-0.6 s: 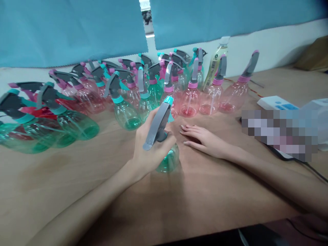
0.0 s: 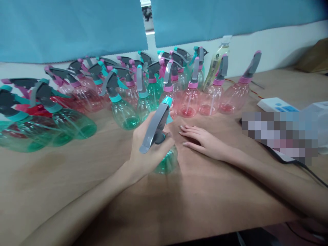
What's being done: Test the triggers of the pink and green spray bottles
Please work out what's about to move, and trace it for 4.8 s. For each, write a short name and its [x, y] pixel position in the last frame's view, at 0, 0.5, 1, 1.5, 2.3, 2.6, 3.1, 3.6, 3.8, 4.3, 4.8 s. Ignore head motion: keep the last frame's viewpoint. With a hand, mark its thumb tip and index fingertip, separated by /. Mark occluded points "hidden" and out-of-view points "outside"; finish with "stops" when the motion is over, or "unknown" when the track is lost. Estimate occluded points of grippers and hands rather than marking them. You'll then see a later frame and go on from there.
green spray bottle: [163, 146] [163, 148] [164, 148] [163, 149] [163, 147] [162, 147] [128, 152] [99, 132] [102, 124] [99, 118] [96, 117]
left hand: [170, 134]/[171, 119] [169, 134]/[171, 126] [171, 135]/[170, 125] [169, 136]/[171, 127] [170, 134]/[171, 126] [169, 135]/[171, 119] [133, 139]/[119, 113] [86, 157]/[73, 145] [95, 162]/[92, 151] [94, 162]/[94, 155] [95, 162]/[96, 153]
right hand: [184, 145]/[178, 135] [184, 145]/[178, 135] [184, 145]/[177, 135] [184, 145]/[177, 136] [184, 145]/[177, 134] [178, 164]/[171, 139] [119, 176]/[125, 146] [88, 146]/[98, 125] [90, 136]/[102, 115] [89, 127]/[103, 111] [88, 129]/[100, 108]

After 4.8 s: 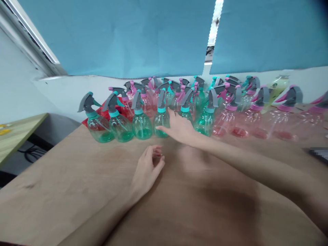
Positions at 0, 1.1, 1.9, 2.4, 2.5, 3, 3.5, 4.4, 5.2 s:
green spray bottle: [186, 115] [183, 119] [226, 158] [266, 159] [261, 154] [249, 149] [255, 152] [266, 159] [264, 159]
left hand: [161, 158]/[162, 150] [162, 154]/[160, 148] [241, 150]/[222, 126] [277, 139]/[274, 129] [271, 136]/[270, 128] [253, 134]/[255, 123] unknown
right hand: [159, 127]/[168, 113] [178, 121]/[185, 116] [218, 173]/[214, 148] [262, 179]/[245, 149] [272, 169]/[251, 155] [234, 153]/[226, 146] [233, 152]/[224, 144] [235, 152]/[224, 146] [234, 152]/[225, 147]

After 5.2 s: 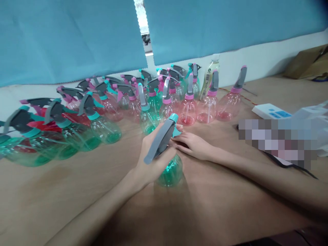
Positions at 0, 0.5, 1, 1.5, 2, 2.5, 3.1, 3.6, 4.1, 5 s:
left hand: [174, 148]/[181, 128] [174, 148]/[180, 131] [174, 148]/[181, 130] [174, 147]/[178, 136] [174, 148]/[176, 144] [174, 147]/[177, 138] [177, 149]/[181, 129] [179, 146]/[181, 126] unknown

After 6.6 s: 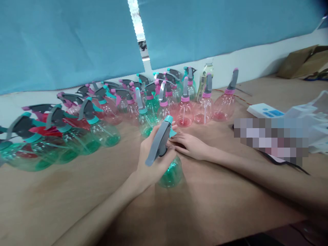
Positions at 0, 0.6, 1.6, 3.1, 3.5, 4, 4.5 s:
left hand: [172, 149]/[172, 131] [172, 149]/[174, 128] [172, 149]/[175, 128] [172, 148]/[172, 135] [173, 149]/[174, 138] [173, 148]/[175, 135] [175, 146]/[171, 122]

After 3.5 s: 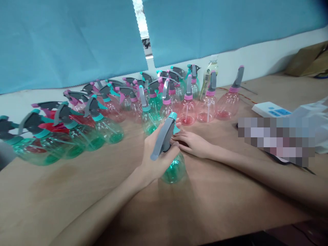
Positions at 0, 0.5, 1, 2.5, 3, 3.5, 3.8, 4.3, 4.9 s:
green spray bottle: [170, 156] [171, 157] [171, 156] [171, 156] [171, 156] [171, 157] [170, 157] [171, 156] [161, 157]
left hand: [175, 145]/[177, 135] [176, 145]/[178, 132] [178, 143]/[174, 120] [176, 142]/[178, 127] [174, 143]/[177, 134] [175, 145]/[178, 136] [175, 144]/[179, 137] [176, 140]/[176, 138] [167, 140]/[166, 126]
right hand: [176, 146]/[170, 141] [176, 145]/[171, 141] [176, 145]/[171, 142] [176, 146]/[170, 142] [175, 146]/[170, 141] [175, 145]/[171, 141] [175, 145]/[172, 142] [176, 146]/[172, 141] [178, 169]/[167, 145]

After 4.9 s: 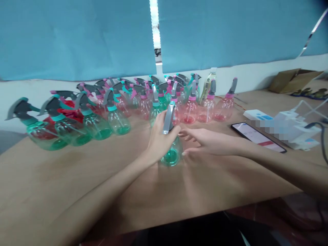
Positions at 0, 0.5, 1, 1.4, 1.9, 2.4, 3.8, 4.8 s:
green spray bottle: [171, 141] [135, 144] [137, 126] [136, 119] [137, 115] stops
green spray bottle: [156, 111] [156, 111] [156, 111] [156, 111] [156, 111] [156, 111] [173, 141] [170, 141]
left hand: [176, 127]/[176, 115] [141, 126]/[137, 119] [128, 145]/[126, 138] [130, 149]/[132, 144] [130, 150]/[133, 145] [132, 145]/[133, 142] [183, 123]/[182, 117] [175, 128]/[179, 120]
right hand: [184, 153]/[174, 134] [129, 155]/[132, 134] [133, 133]/[137, 120] [133, 123]/[136, 111] [136, 126]/[138, 108] [157, 117]/[161, 101] [171, 151]/[174, 134] [178, 145]/[175, 135]

